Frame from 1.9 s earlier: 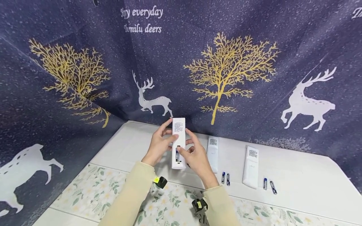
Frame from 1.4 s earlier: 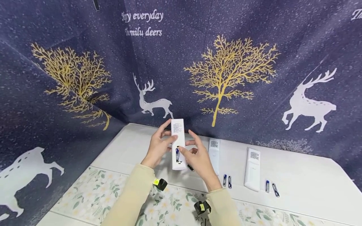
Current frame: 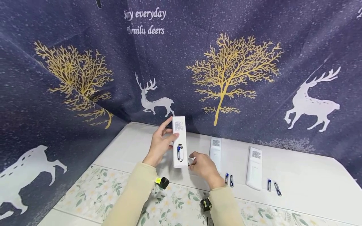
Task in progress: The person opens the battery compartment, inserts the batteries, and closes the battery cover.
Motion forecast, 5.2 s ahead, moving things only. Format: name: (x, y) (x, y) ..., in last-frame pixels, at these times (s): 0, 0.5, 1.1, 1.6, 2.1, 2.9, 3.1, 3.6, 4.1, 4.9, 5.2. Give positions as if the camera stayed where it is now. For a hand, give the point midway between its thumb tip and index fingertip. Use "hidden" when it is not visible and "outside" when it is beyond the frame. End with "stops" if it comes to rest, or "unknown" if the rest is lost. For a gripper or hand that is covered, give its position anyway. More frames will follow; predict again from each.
blue and silver battery: (191, 163) (190, 159) (190, 150) (190, 145) (183, 147) (181, 149) (181, 150) (180, 153) (179, 153) stops
right hand: (189, 164) (188, 158) (190, 148) (189, 143) (183, 148) (180, 151) (179, 151) (178, 158) (179, 158) (182, 145) (182, 145)

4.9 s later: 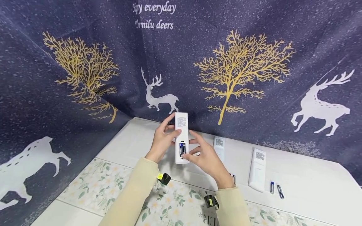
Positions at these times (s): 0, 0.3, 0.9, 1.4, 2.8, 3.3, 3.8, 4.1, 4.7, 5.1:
white battery cover: (200, 162) (200, 162) (200, 162) (200, 162) (196, 157) (196, 157) (195, 156) (194, 157) (194, 152) (196, 146)
right hand: (186, 143) (186, 143) (186, 142) (197, 145) (196, 156) (195, 159) (192, 158) (191, 157) (191, 150) (196, 143)

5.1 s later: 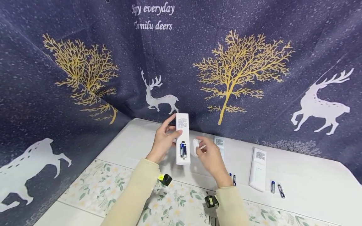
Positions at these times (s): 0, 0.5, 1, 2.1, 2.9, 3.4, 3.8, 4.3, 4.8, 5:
white battery cover: (196, 146) (196, 142) (188, 146) (185, 150) stops
right hand: (196, 144) (197, 138) (189, 140) (186, 144) stops

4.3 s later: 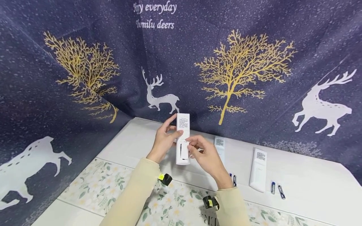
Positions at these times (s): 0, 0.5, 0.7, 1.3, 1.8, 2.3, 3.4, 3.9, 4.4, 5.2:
white remote control: (183, 139) (183, 139) (183, 139) (183, 138) (184, 138) (186, 139) (186, 140) (186, 140) (181, 137) (169, 132)
blue and silver battery: hidden hidden hidden hidden hidden hidden hidden (184, 152) (179, 149) (169, 143)
blue and silver battery: hidden hidden hidden hidden hidden hidden hidden (187, 152) (182, 149) (171, 143)
white battery cover: (184, 150) (185, 150) (185, 150) (184, 150) (185, 151) (186, 151) (186, 153) (176, 169) (165, 185) (165, 185)
left hand: (178, 122) (178, 122) (178, 122) (178, 122) (179, 122) (180, 122) (182, 123) (180, 122) (175, 120) (162, 116)
right hand: (187, 144) (187, 144) (187, 144) (186, 145) (190, 136) (191, 135) (191, 135) (191, 135) (190, 141) (171, 172)

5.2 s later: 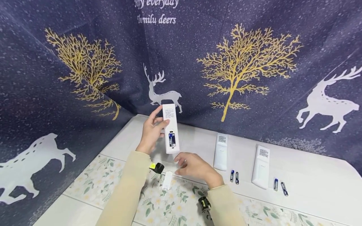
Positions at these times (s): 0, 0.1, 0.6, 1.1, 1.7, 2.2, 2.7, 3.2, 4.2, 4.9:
white remote control: (171, 129) (170, 128) (167, 127) (168, 127) (168, 126) (168, 127) (169, 126) (172, 128) (177, 131) (180, 132)
white battery cover: (167, 181) (167, 181) (166, 183) (168, 182) (169, 182) (171, 179) (183, 161) (186, 148) (181, 144) (182, 143)
left hand: (164, 113) (163, 112) (160, 111) (160, 111) (160, 110) (160, 111) (162, 111) (166, 112) (172, 113) (175, 115)
right hand: (174, 169) (172, 172) (164, 184) (165, 188) (169, 185) (172, 182) (182, 164) (184, 153) (185, 138) (184, 137)

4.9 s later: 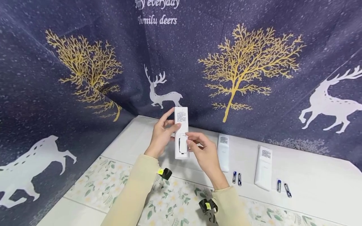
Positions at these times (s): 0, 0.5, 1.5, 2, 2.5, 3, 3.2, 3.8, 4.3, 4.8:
white remote control: (182, 133) (183, 133) (187, 135) stops
left hand: (176, 116) (177, 116) (181, 117) stops
right hand: (186, 138) (185, 139) (193, 131) (193, 132) (192, 133) (187, 138) (186, 140) (189, 141) (190, 136) (191, 134)

